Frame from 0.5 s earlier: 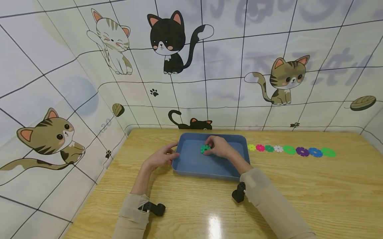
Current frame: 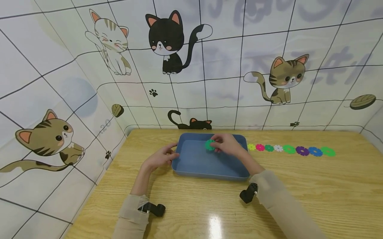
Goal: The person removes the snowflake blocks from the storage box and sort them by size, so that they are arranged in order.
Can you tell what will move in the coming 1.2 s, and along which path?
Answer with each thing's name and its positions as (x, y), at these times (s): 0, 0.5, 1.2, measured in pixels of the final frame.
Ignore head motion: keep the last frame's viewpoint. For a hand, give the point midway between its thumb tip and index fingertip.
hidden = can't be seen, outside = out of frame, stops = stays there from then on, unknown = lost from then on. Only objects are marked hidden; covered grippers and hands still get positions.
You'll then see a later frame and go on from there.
teal green snowflake block: (210, 145) (225, 141) (256, 138)
right hand: (213, 144) (229, 140) (260, 137)

